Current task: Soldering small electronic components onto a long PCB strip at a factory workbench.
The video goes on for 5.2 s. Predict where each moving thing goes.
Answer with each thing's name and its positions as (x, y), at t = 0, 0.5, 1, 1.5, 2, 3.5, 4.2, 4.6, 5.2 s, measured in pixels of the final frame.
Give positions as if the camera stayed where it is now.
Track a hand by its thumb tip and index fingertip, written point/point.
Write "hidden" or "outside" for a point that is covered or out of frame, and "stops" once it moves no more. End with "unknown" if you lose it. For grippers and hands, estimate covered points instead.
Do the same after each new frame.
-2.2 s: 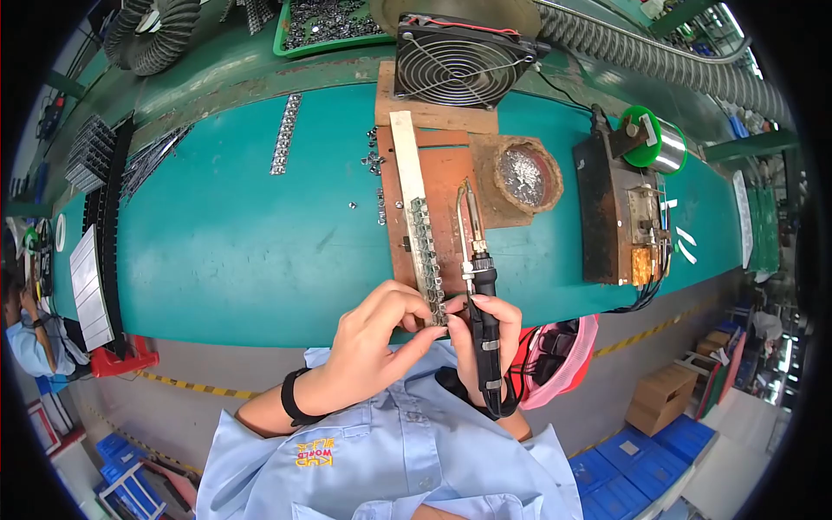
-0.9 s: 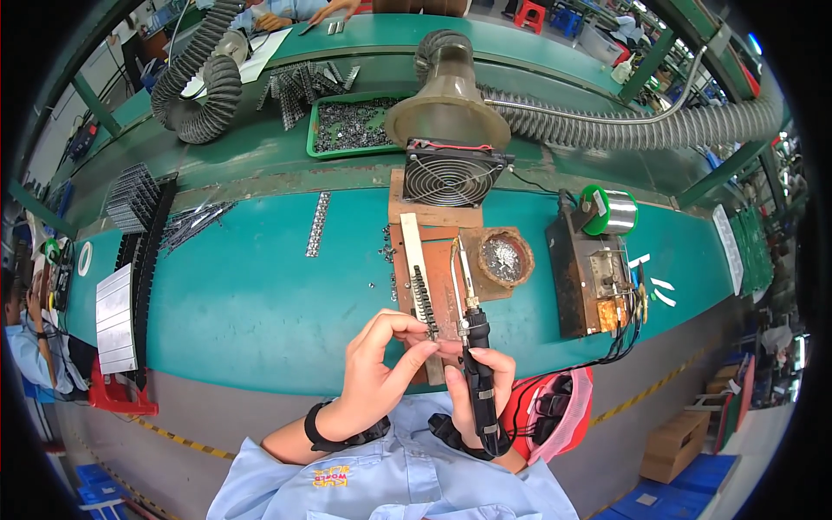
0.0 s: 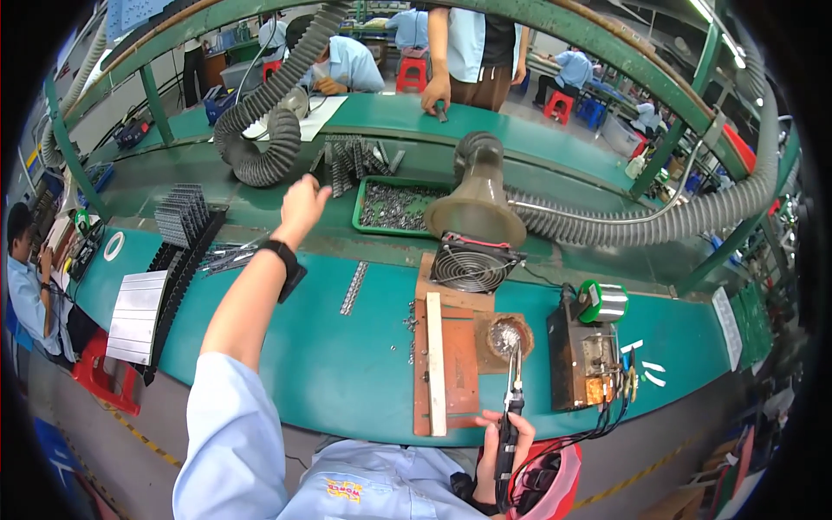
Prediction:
black soldering iron with solder feed tube: (512, 413) (517, 399) (517, 395) (506, 401) (514, 398) stops
left hand: (331, 192)/(317, 189) (324, 259)/(322, 262) (316, 258)/(318, 263) (293, 259)/(299, 263) (301, 255)/(306, 259) (301, 257)/(304, 262) (321, 268)/(319, 269) (353, 298)/(337, 285) (346, 299)/(340, 299)
right hand: (490, 428)/(509, 416) (498, 406)/(513, 397) (502, 404)/(515, 394) (485, 414)/(499, 406) (491, 419)/(507, 409) (492, 418)/(507, 411) (491, 418)/(509, 412) (496, 413)/(510, 405) (496, 412)/(510, 405)

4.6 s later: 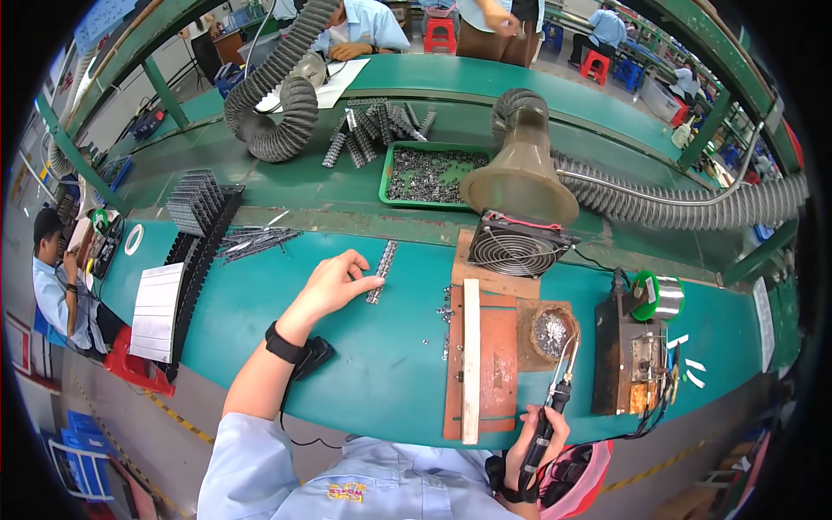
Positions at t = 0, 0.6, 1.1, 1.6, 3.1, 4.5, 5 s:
long narrow PCB strip: (382, 272) (373, 277) (445, 379) (458, 387) stops
left hand: (380, 284)/(362, 269) (372, 287)/(365, 286) (439, 394)/(434, 389) (453, 402)/(448, 397) (476, 434)/(465, 374) (434, 286)/(440, 275) (435, 288)/(434, 280)

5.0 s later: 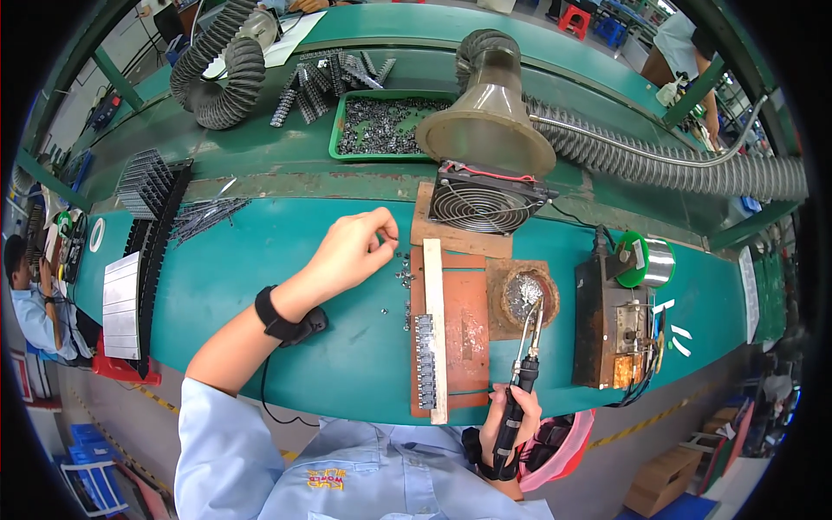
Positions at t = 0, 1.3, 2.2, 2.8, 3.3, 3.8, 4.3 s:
black soldering iron with solder feed tube: (526, 372) (529, 378) (530, 378) (479, 390) (485, 388) (478, 390) (468, 390)
tiny black electronic component: (394, 244) (415, 322) (416, 322) (416, 322) (418, 321) (416, 323) hidden
left hand: (393, 249)/(392, 241) (409, 323)/(409, 318) unknown
right hand: (500, 392)/(515, 388) (502, 397)/(516, 390) (502, 399)/(520, 389) (474, 428)/(500, 394) (473, 426)/(500, 393) (469, 427)/(495, 393) (463, 425)/(484, 392)

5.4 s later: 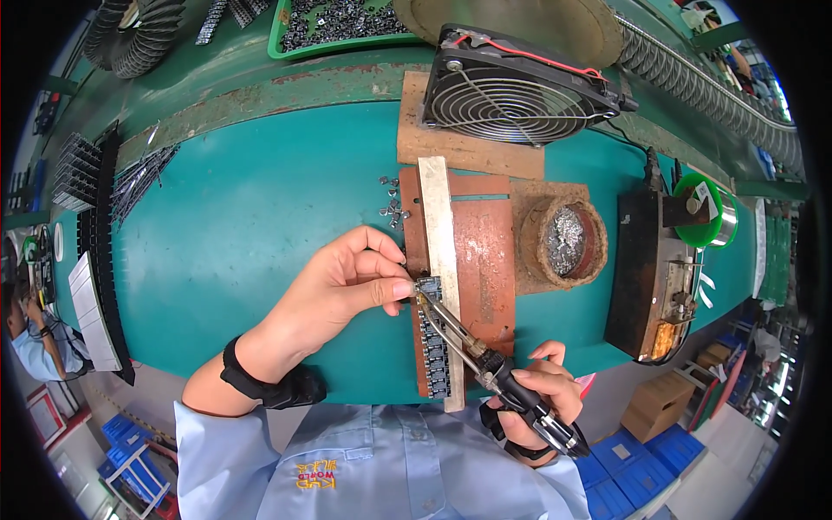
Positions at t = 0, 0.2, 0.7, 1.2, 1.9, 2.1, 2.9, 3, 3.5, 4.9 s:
black soldering iron with solder feed tube: (493, 368) (490, 369) (590, 358) (568, 340) (557, 339) (557, 339) (556, 335) (556, 336) (474, 341) (459, 352)
tiny black electronic component: hidden hidden hidden hidden (398, 267) (394, 262) (391, 316) (391, 318) (416, 398) (416, 410)
right hand: (491, 416)/(516, 376) (489, 416)/(514, 377) (555, 397)/(587, 368) (550, 375)/(582, 357) (536, 373)/(568, 359) (536, 374)/(567, 358) (530, 370)/(570, 360) (530, 370)/(571, 360) (434, 403)/(463, 387) (421, 411)/(451, 410)

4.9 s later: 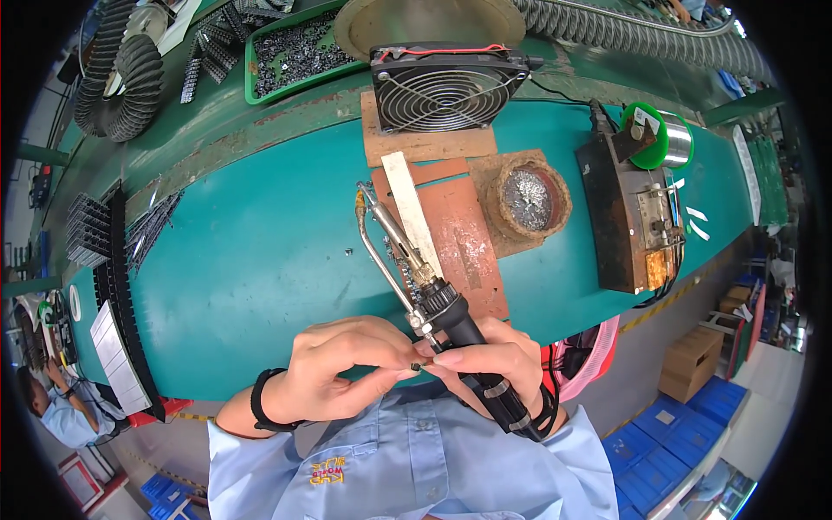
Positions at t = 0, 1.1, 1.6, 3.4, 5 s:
black soldering iron with solder feed tube: (445, 307) (514, 297) (514, 297) (487, 344) (540, 303)
tiny black electronic component: (416, 367) (400, 275) stops
left hand: (410, 372)/(401, 362) (392, 280)/(384, 267) (393, 278)/(386, 265) (398, 279)/(389, 266) (337, 260)/(337, 248)
right hand: (426, 374)/(444, 356) (494, 337)/(506, 322) (492, 339)/(505, 322) (495, 388)/(502, 337) (522, 342)/(562, 321)

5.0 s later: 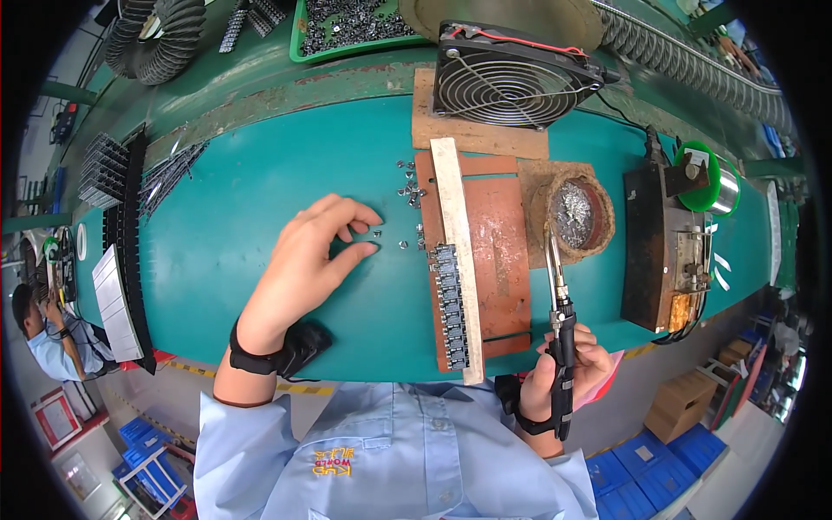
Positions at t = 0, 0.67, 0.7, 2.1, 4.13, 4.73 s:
black soldering iron with solder feed tube: (563, 322) (559, 325) (558, 325) (556, 323) (503, 360) (502, 363)
tiny black electronic component: (377, 233) (376, 236) (375, 235) (427, 284) hidden hidden
left hand: (363, 240)/(365, 228) (365, 241)/(365, 234) (365, 242)/(366, 235) (421, 283)/(417, 258) unknown
right hand: (538, 359)/(580, 345) (535, 364)/(581, 343) (535, 363)/(581, 342) (534, 366)/(580, 344) (500, 405)/(535, 373) (501, 408)/(535, 376)

